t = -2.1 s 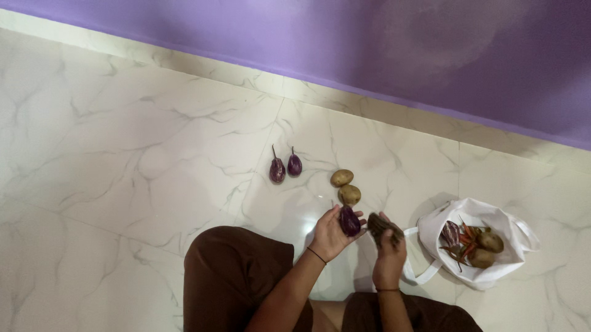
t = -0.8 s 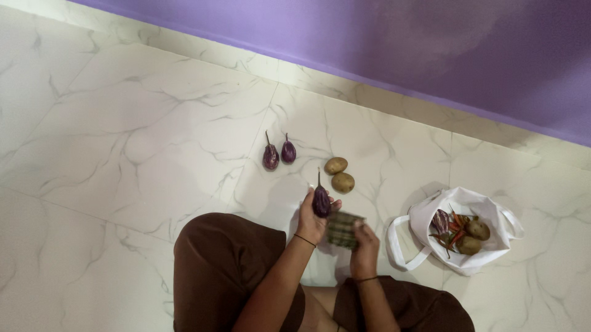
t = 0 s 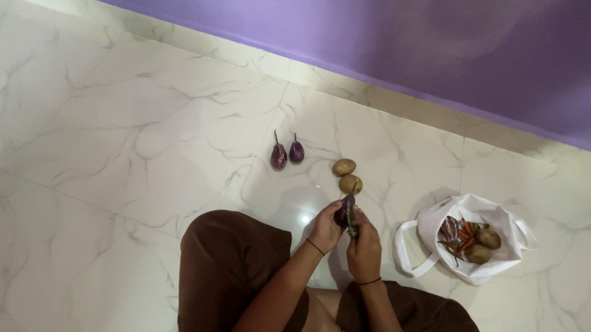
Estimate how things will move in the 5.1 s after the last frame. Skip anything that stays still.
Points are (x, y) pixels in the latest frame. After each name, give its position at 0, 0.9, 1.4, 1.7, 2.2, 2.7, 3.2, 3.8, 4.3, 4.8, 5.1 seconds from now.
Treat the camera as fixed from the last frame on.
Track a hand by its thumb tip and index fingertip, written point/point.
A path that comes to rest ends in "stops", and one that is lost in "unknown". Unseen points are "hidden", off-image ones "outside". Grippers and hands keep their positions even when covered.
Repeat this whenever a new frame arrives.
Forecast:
small purple eggplant: (344, 212) (341, 212) (340, 220) (340, 215) (334, 209) (347, 225) (343, 215) (336, 209) (349, 221) (346, 212) (341, 210)
green checked cloth: (352, 219) (380, 228) (344, 227) (339, 232) (345, 239) (359, 221) (344, 230) (340, 230) (358, 213) (343, 225) (336, 237)
left hand: (338, 203)/(348, 203) (343, 204)/(349, 199) (338, 204)/(356, 209) (333, 203)/(349, 208) (326, 191)/(334, 197) (346, 208)/(360, 210) (339, 200)/(358, 207) (326, 195)/(335, 200) (344, 207)/(358, 205) (339, 204)/(351, 203) (333, 201)/(347, 200)
right hand: (357, 231)/(356, 213) (379, 235)/(381, 217) (348, 239)/(340, 213) (341, 243)/(331, 221) (350, 245)/(344, 225) (360, 234)/(355, 212) (346, 241)/(338, 222) (349, 242)/(343, 226) (357, 227)/(353, 207) (345, 241)/(338, 220) (340, 248)/(335, 231)

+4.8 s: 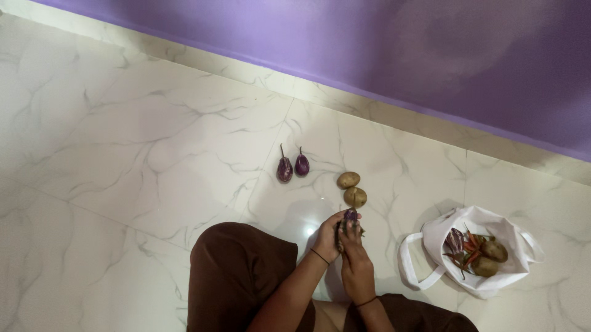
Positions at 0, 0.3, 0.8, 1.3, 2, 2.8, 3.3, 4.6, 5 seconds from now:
small purple eggplant: (349, 222) (345, 220) (356, 229) (348, 221) (350, 225) (345, 223) (348, 233) (346, 231) (349, 237)
green checked cloth: (346, 233) (340, 245) (371, 231) (346, 229) (364, 229) (361, 239) (356, 227) (379, 230) (356, 225)
left hand: (342, 214)/(354, 213) (337, 211)/(350, 210) (348, 218)/(361, 217) (340, 211)/(357, 215) (342, 215)/(353, 211) (337, 212)/(351, 210) (345, 220)/(362, 221) (340, 214)/(354, 225) (351, 220)/(363, 220)
right hand: (348, 250)/(341, 229) (344, 257)/(338, 240) (370, 237)/(371, 219) (347, 246)/(342, 229) (366, 241)/(365, 223) (363, 247)/(361, 231) (352, 240)/(349, 223) (392, 234)/(381, 231) (353, 241)/(350, 225)

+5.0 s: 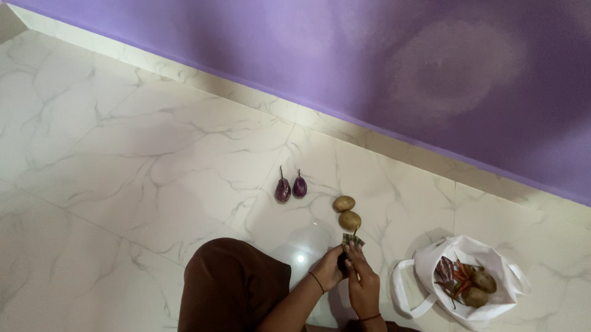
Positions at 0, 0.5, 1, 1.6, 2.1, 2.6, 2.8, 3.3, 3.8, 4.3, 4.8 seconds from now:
small purple eggplant: (344, 258) (339, 241) (336, 241) (336, 240) (341, 250) (340, 251) (340, 250) (334, 242) (350, 256) (344, 249) (338, 242)
green checked cloth: (352, 246) (339, 249) (338, 254) (338, 258) (369, 260) (344, 251) (338, 254) (334, 271) (353, 251) (339, 259) (339, 270)
left hand: (347, 241)/(359, 243) (332, 230)/(350, 239) (331, 228)/(349, 237) (327, 227)/(350, 237) (340, 235)/(349, 238) (336, 238)/(356, 238) (333, 237)/(351, 239) (333, 233)/(337, 232) (344, 242)/(360, 245) (340, 237)/(354, 245) (329, 232)/(343, 235)
right hand: (349, 262)/(347, 246) (339, 269)/(336, 255) (335, 275)/(331, 260) (337, 274)/(331, 260) (390, 263)/(378, 257) (341, 265)/(345, 245) (345, 272)/(342, 247) (345, 281)/(336, 266) (356, 268)/(357, 244) (349, 275)/(345, 251) (342, 272)/(336, 261)

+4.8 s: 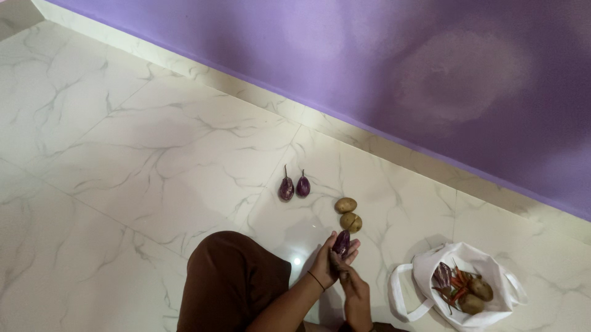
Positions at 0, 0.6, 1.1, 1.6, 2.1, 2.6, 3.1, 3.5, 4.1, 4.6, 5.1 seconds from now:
small purple eggplant: (341, 243) (348, 259) (341, 250) (338, 245) (349, 255) (343, 246) (339, 241) (339, 239) (336, 239) (353, 255) (346, 251)
green checked cloth: (341, 271) (354, 252) (339, 257) (338, 259) (358, 249) (344, 251) (335, 255) (335, 258) (338, 258) (368, 251) (348, 249)
left hand: (332, 234)/(346, 237) (346, 246)/(360, 248) (336, 243)/(347, 244) (331, 238)/(338, 247) (343, 237)/(358, 242) (341, 235)/(357, 241) (332, 228)/(348, 234) (333, 231)/(343, 232) (327, 230)/(344, 236) (350, 239)/(361, 244) (338, 235)/(357, 243)
right hand: (344, 273)/(338, 262) (356, 264)/(358, 245) (347, 273)/(345, 252) (342, 273)/(341, 260) (360, 257)/(362, 240) (343, 263)/(345, 245) (333, 268)/(332, 254) (334, 267)/(333, 256) (347, 259)/(342, 255) (374, 255)/(367, 249) (347, 262)/(350, 247)

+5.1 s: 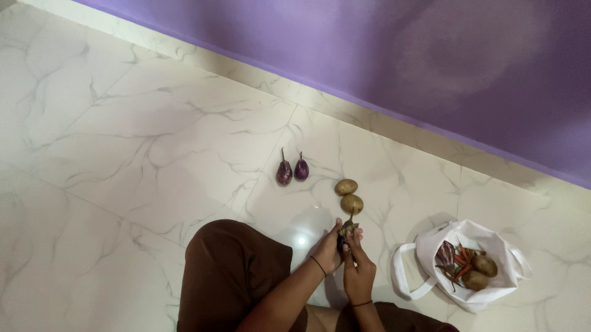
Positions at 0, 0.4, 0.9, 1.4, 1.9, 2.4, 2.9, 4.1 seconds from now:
small purple eggplant: (345, 235) (342, 228) (337, 226) (350, 239) (339, 234) (335, 224) (326, 223) (341, 231)
green checked cloth: (347, 233) (340, 240) (355, 249) (354, 231) (341, 231) (335, 232) (332, 243) (344, 254)
left hand: (337, 219)/(356, 227) (331, 215)/(348, 226) (327, 212)/(343, 219) (345, 228)/(361, 228) (334, 218)/(352, 222) (331, 213)/(342, 214) (317, 210)/(332, 216) (336, 216)/(350, 223)
right hand: (346, 247)/(349, 232) (338, 251)/(343, 237) (364, 248)/(363, 241) (352, 241)/(354, 227) (339, 248)/(337, 236) (333, 251)/(331, 242) (334, 254)/(332, 242) (356, 249)/(352, 243)

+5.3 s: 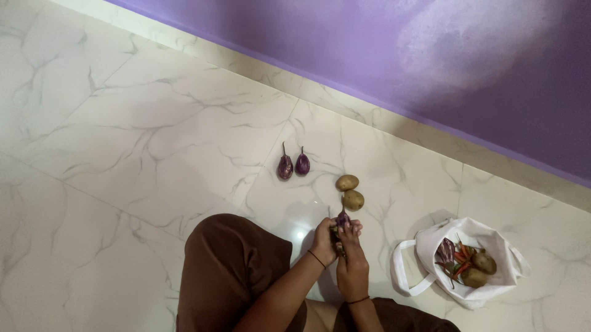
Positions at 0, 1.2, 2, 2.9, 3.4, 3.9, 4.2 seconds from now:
small purple eggplant: (341, 225) (343, 230) (339, 224) (339, 224) (316, 197) (292, 180) (292, 180)
green checked cloth: (338, 239) (340, 244) (352, 235) (331, 238) (349, 242) (452, 255) (506, 298)
left hand: (335, 221)/(355, 222) (340, 221)/(349, 218) (327, 210)/(348, 213) (324, 210)/(345, 216) (299, 195)/(310, 189) (285, 192)/(292, 186) (287, 193)/(290, 189)
right hand: (345, 248)/(341, 228) (345, 252)/(345, 229) (361, 254)/(354, 235) (337, 251)/(334, 231) (353, 251)/(351, 231) (457, 268)/(463, 254) (501, 298)/(511, 288)

